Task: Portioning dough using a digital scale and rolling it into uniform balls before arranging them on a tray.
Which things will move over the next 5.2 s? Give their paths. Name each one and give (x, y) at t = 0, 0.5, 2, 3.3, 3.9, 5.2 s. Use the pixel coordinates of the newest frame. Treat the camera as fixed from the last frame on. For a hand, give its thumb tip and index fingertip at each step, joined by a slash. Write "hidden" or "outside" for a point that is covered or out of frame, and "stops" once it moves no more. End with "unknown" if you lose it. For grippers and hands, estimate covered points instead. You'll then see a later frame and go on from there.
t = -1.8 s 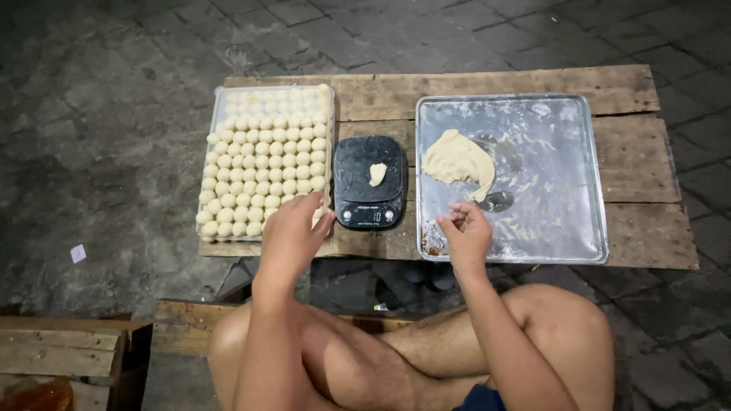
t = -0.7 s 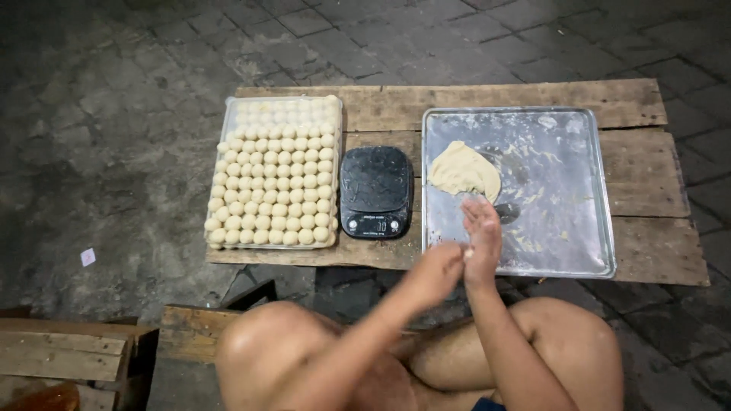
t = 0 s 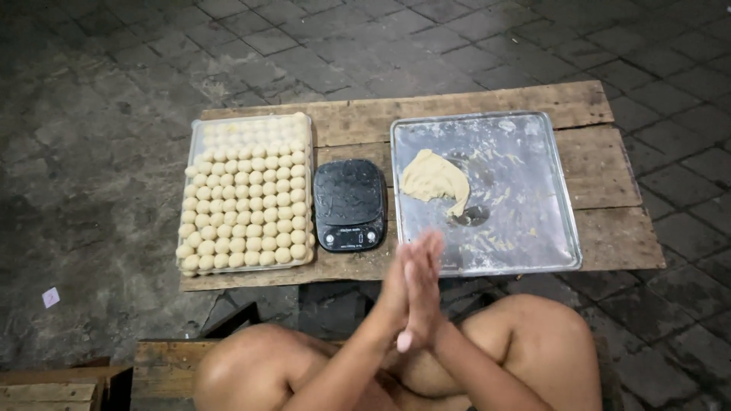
small dough ball: hidden hidden (416, 254) (430, 284) (405, 274) (201, 142)
left hand: (399, 247)/(434, 234) (428, 276)/(441, 253) (415, 247)/(414, 216) (420, 261)/(443, 263) (387, 241)/(410, 249) (214, 144)/(209, 141)
right hand: (416, 323)/(423, 249) (417, 333)/(431, 260) (409, 272)/(413, 240) (422, 311)/(442, 238) (404, 270)/(415, 230) (389, 250)/(397, 225)

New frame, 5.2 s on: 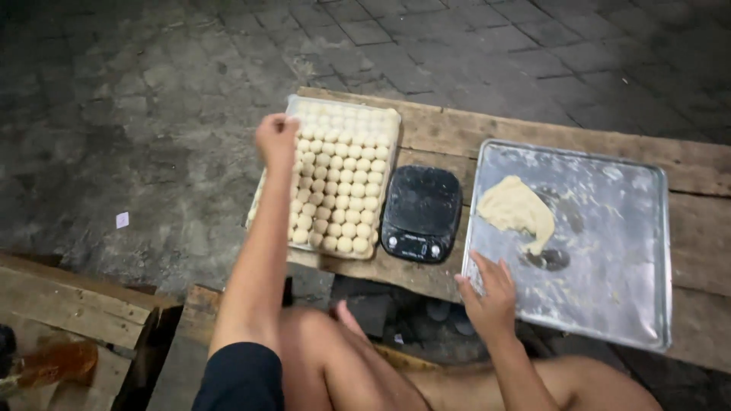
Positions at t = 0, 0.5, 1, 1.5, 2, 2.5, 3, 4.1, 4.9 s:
left hand: (298, 125)/(294, 121) (283, 124)/(285, 124) (283, 126)/(272, 105) (464, 285)/(450, 276) (483, 312)/(475, 300) (489, 315)/(477, 303) (490, 311)/(480, 299) (499, 261)/(502, 260) (489, 262)/(487, 257)
right hand: (457, 277)/(472, 254) (453, 264)/(460, 246) (450, 261)/(457, 244) (496, 260)/(507, 249) (536, 241)/(548, 234) (525, 241)/(554, 227) (541, 248)/(542, 247) (493, 279)/(504, 258) (494, 280)/(501, 261)

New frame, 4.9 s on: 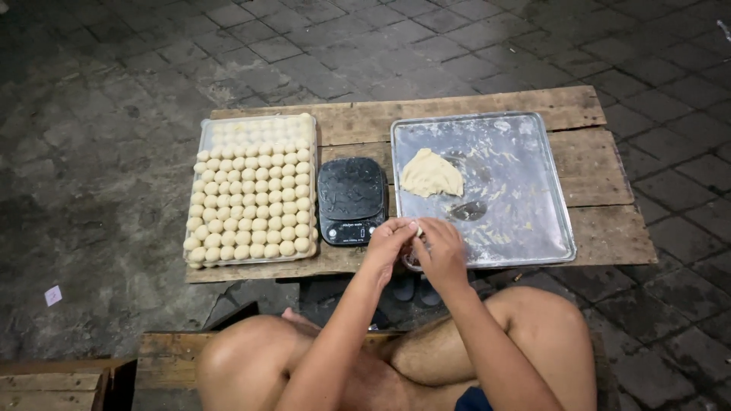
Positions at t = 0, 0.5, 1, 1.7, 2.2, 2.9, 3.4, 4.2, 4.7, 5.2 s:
small dough ball: (418, 231) (417, 225) (352, 195) (342, 201) (344, 202) hidden hidden hidden (387, 309) (393, 294)
left hand: (413, 227)/(412, 224) (411, 223)/(410, 221) (352, 193)/(347, 194) (333, 177)/(329, 173) (341, 211)/(337, 205) (346, 207)/(350, 192) (417, 277)/(428, 268) (389, 267)/(407, 251) (379, 266)/(416, 254) (378, 263)/(408, 247)
right hand: (415, 238)/(416, 220) (412, 239)/(421, 219) (415, 234)/(445, 202) (422, 229)/(435, 207) (417, 232)/(424, 216) (416, 231)/(421, 217) (438, 260)/(442, 205) (387, 331)/(403, 260) (365, 341)/(367, 272) (368, 336)/(374, 277)

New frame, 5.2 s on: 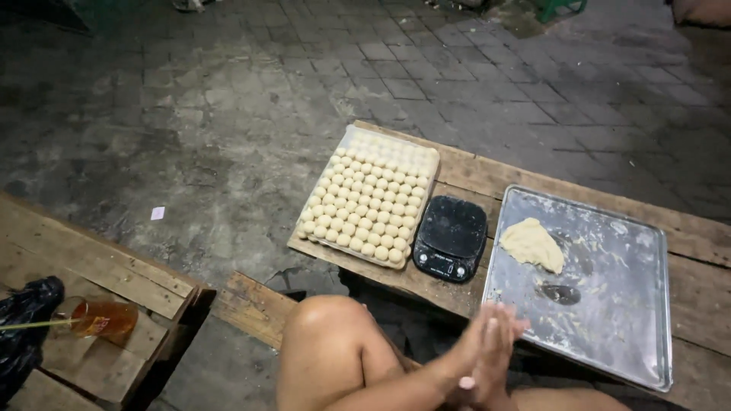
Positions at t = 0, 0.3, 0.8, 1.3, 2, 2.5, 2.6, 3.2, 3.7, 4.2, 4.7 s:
small dough ball: (491, 344) (492, 339) (494, 331) (518, 325) (460, 205) (436, 168) (442, 172) hidden hidden hidden hidden
left hand: (481, 309)/(510, 307) (473, 301)/(510, 307) (490, 307)/(500, 311) (505, 312)/(512, 310) (466, 210)/(456, 202) (439, 172)/(437, 166) (438, 174)/(441, 169) (481, 228)/(481, 211) (539, 340)/(548, 302) (546, 345)/(543, 303) (542, 345)/(541, 306)
right hand: (472, 371)/(495, 319) (477, 353)/(506, 321) (521, 335)/(537, 305) (510, 329)/(517, 313) (496, 310)/(523, 289) (477, 297)/(490, 278) (479, 296)/(492, 276) (518, 289)/(529, 278) (568, 276)/(586, 260) (566, 274)/(572, 265) (567, 278)/(570, 272)

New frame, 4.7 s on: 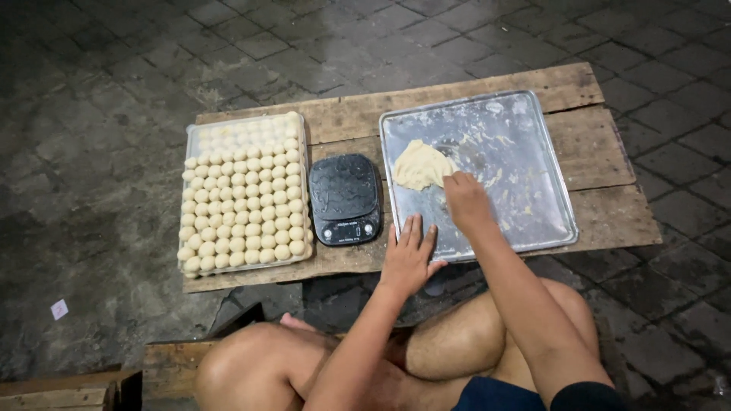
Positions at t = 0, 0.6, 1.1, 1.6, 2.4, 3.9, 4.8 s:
small dough ball: hidden (452, 219) (428, 223) (348, 178) (348, 189) (348, 189) (342, 186)
left hand: (446, 265)/(434, 228) (446, 264)/(433, 227) (433, 227)/(432, 217) (347, 189)/(340, 171) (342, 197)/(335, 182) (432, 272)/(428, 265) (425, 253)/(422, 255)
right hand: (448, 190)/(448, 184) (453, 229)/(457, 221) (455, 220)/(444, 215) (458, 209)/(462, 196) (438, 216)/(440, 211) (419, 215)/(415, 215) (346, 183)/(340, 167)

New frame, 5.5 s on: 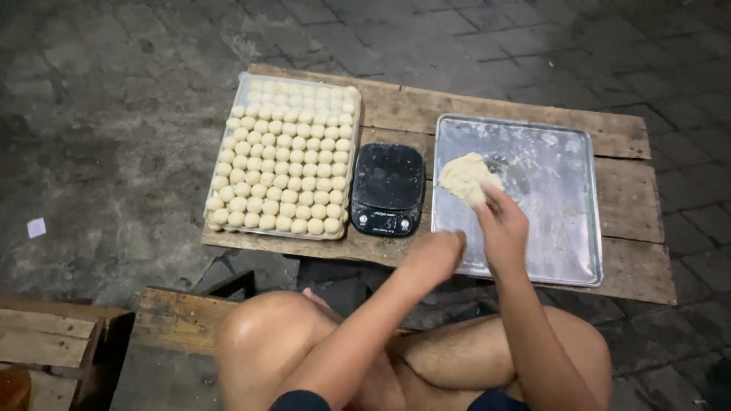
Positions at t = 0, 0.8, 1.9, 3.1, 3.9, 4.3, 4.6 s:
small dough ball: (489, 188) hidden hidden hidden hidden hidden (452, 277)
left hand: (452, 244)/(453, 245) (445, 269)/(473, 267) (450, 329)/(462, 287) (452, 323)/(466, 277) (478, 282)/(482, 256) (476, 281)/(481, 272) (428, 241)/(455, 248)
right hand: (475, 203)/(483, 184) (463, 331)/(484, 265) (472, 324)/(497, 260) (470, 309)/(497, 255) (477, 298)/(506, 245) (482, 309)/(506, 254) (461, 294)/(481, 254)

